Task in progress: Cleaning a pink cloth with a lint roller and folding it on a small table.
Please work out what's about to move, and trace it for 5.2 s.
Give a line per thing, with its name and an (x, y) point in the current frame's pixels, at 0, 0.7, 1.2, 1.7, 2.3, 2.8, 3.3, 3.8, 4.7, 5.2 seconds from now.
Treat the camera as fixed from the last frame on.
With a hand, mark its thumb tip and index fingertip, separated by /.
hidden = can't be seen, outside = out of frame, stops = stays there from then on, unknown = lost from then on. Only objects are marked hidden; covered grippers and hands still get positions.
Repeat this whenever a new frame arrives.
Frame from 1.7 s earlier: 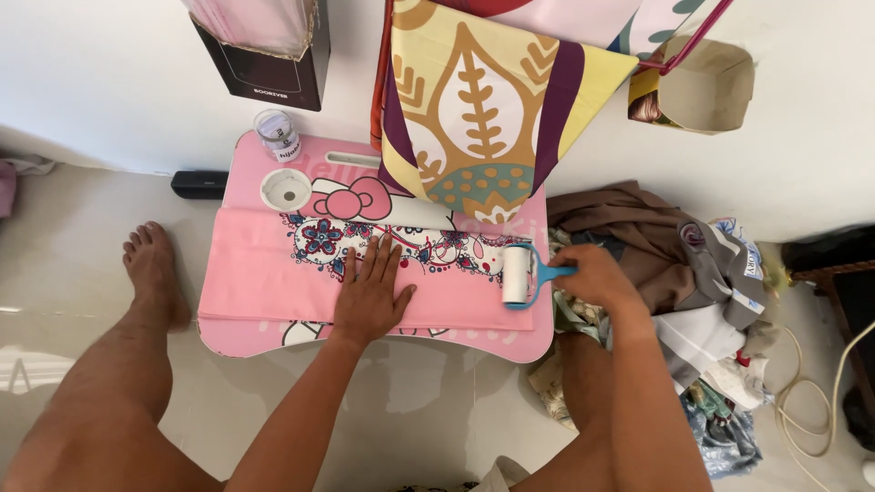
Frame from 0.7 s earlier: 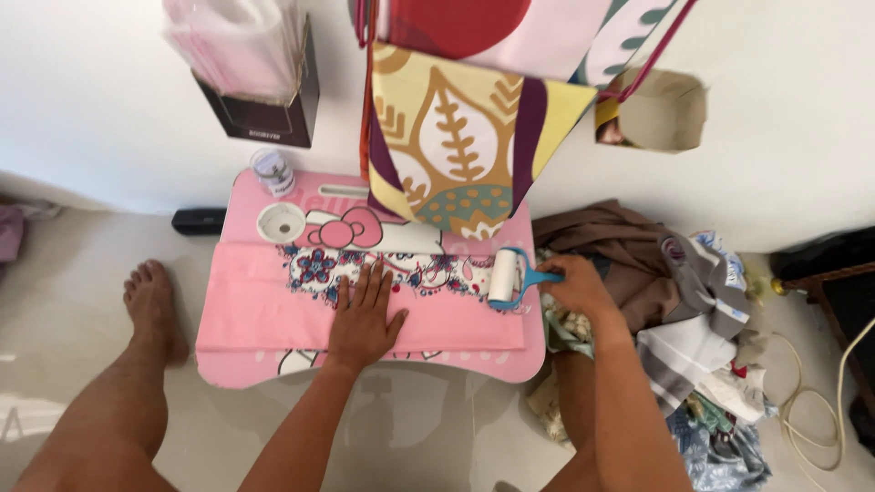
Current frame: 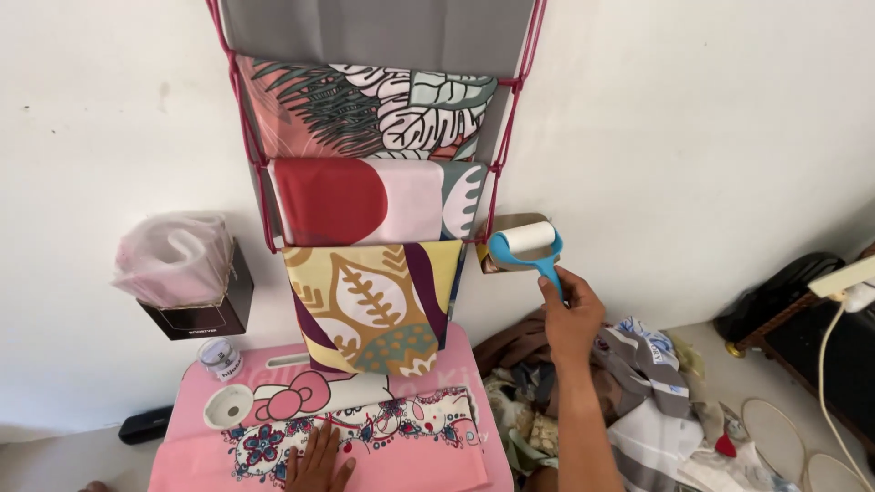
pink floral cloth: (321, 454) (348, 448) (357, 443) (330, 445) (316, 454) (304, 455) (325, 447) (330, 445) (328, 451) (327, 454)
left hand: (351, 460)/(335, 429) (206, 470)/(177, 468) (200, 486)/(188, 487) (172, 491)/outside (155, 485)/(152, 476) (267, 420)/(263, 400) (360, 466)/(350, 433) (335, 477)/(324, 441) outside outside
right hand: (545, 282)/(553, 270) (591, 307)/(608, 297) (578, 351)/(593, 343) (399, 430)/(388, 411) (291, 450)/(299, 420) (280, 400)/(280, 393) (372, 401)/(381, 404) (371, 401)/(374, 400) (261, 449)/(255, 437) (462, 425)/(479, 411)

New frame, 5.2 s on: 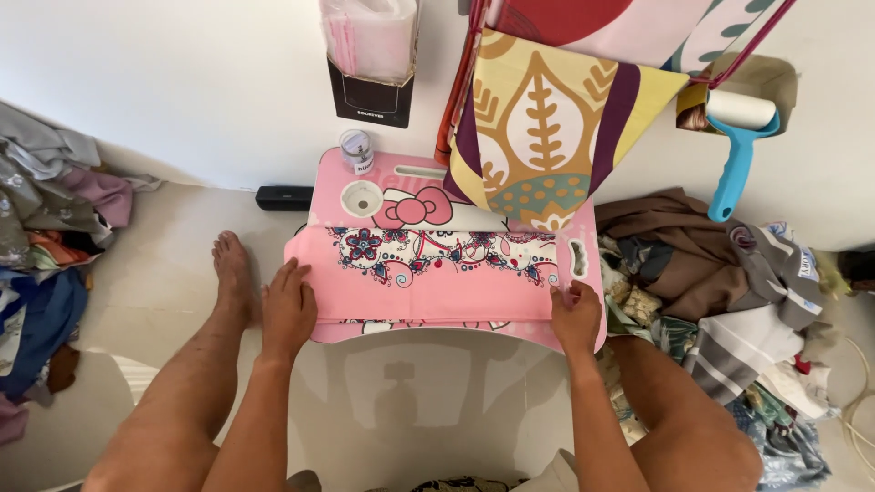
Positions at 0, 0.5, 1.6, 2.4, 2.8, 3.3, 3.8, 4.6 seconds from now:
pink floral cloth: (424, 276) (419, 274) (420, 277) (442, 300) (437, 276) (436, 272) (434, 271) (485, 271)
left hand: (305, 286)/(309, 271) (294, 298)/(277, 304) (279, 331)/(288, 310) (291, 237)/(289, 234) (308, 230)/(302, 227) (302, 244)/(291, 244) (291, 237)/(293, 241) (518, 228)/(518, 227)
right hand: (552, 291)/(571, 284) (547, 303)/(561, 299) (557, 329)/(556, 303) (608, 271)/(619, 269) (563, 248)/(574, 245) (475, 242)/(478, 218) (412, 242)/(424, 218) (503, 243)/(504, 219)

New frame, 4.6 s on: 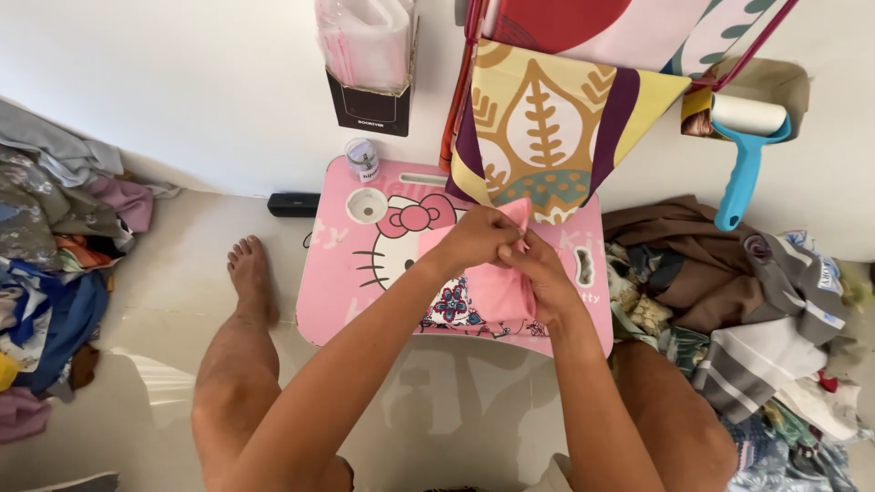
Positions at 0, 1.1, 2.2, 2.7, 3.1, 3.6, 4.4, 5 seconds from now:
left hand: (517, 237)/(519, 237) (431, 280)/(434, 254) (462, 277)/(452, 248) (471, 293)/(459, 260) (468, 293)/(451, 259) (472, 340)/(454, 269) (433, 318)/(446, 282) (452, 328)/(445, 279)
right hand: (503, 253)/(504, 228) (554, 285)/(575, 252) (529, 260)/(528, 219) (552, 286)/(557, 255) (552, 282)/(554, 248) (517, 251)/(523, 211) (549, 287)/(555, 255) (550, 289)/(554, 257)

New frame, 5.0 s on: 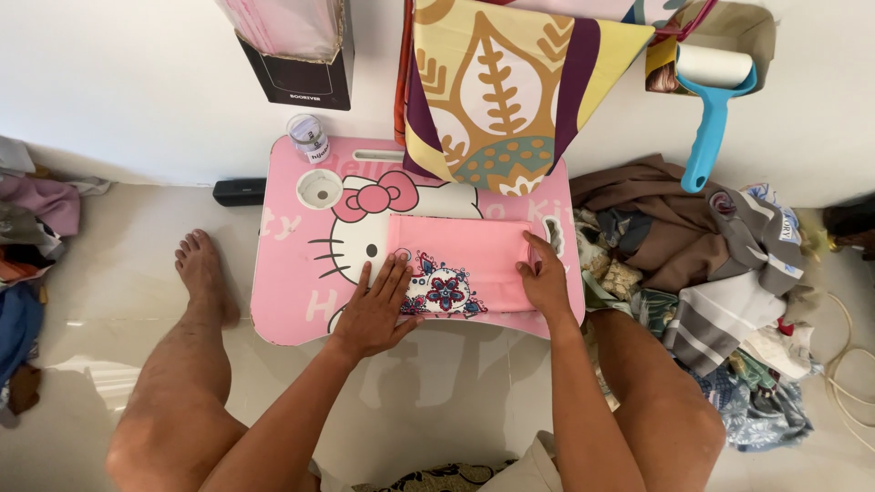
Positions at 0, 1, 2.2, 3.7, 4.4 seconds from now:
blue-handled lint roller: (715, 93) (715, 93) (715, 93) (403, 291) (512, 269)
left hand: (422, 318)/(410, 267) (421, 272)/(416, 236) (420, 252)/(403, 216) (377, 290)/(358, 245) (391, 307)/(388, 283)
right hand: (521, 267)/(523, 234) (427, 259)/(438, 230) (567, 226)/(561, 206) (440, 300)/(429, 283) (549, 287)/(546, 266)

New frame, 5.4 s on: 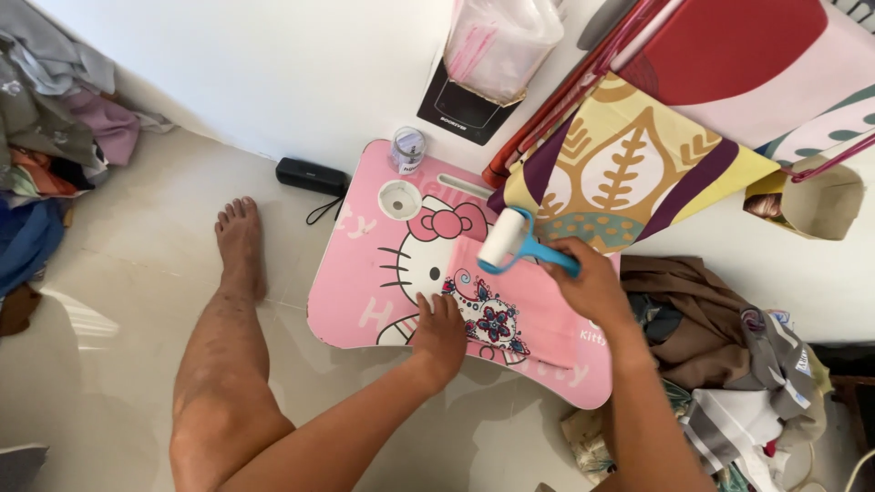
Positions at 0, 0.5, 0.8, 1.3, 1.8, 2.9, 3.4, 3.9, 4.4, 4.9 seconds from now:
blue-handled lint roller: (524, 245) (515, 284) (594, 306) (506, 317) (596, 337) (527, 296) (482, 252) (530, 266) (571, 289) (529, 309)
left hand: (453, 335)/(447, 313) (441, 304)/(451, 283) (441, 306)/(454, 279) (441, 321)/(454, 276) (437, 318)/(453, 275) (467, 362)/(471, 332) (449, 389)/(471, 340) (458, 330)/(459, 308) (451, 325)/(463, 296) (453, 320)/(464, 281)
right hand: (545, 268)/(548, 249) (546, 296)/(538, 280) (626, 324)/(620, 310) (535, 339)/(528, 320) (628, 352)/(622, 337) (537, 329)/(539, 302) (479, 280)/(489, 266) (562, 280)/(556, 261) (601, 303)/(589, 286) (560, 326)/(549, 308)

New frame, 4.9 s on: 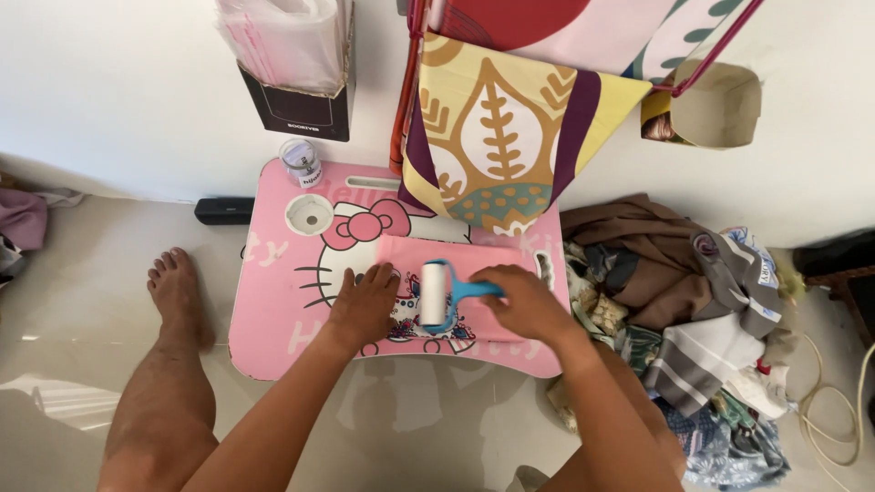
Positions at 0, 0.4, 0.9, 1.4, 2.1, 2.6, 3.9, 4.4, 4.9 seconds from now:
blue-handled lint roller: (451, 292) (530, 311) (425, 314) (535, 317) (518, 308) (471, 274) (381, 254) (395, 342) (433, 316)
left hand: (389, 320)/(393, 279) (381, 326)/(392, 276) (373, 333)/(389, 273) (373, 333)/(388, 272) (373, 334)/(388, 267) (372, 338)/(387, 268) (390, 394)/(401, 346) (345, 330)/(349, 330) (363, 324)/(375, 320)
right hand: (486, 302)/(472, 286) (564, 320)/(553, 305) (458, 327)/(445, 311) (569, 324)/(558, 310) (553, 321)/(544, 303) (501, 290)/(494, 271) (385, 281)/(393, 263) (413, 377)/(414, 347) (469, 327)/(455, 310)

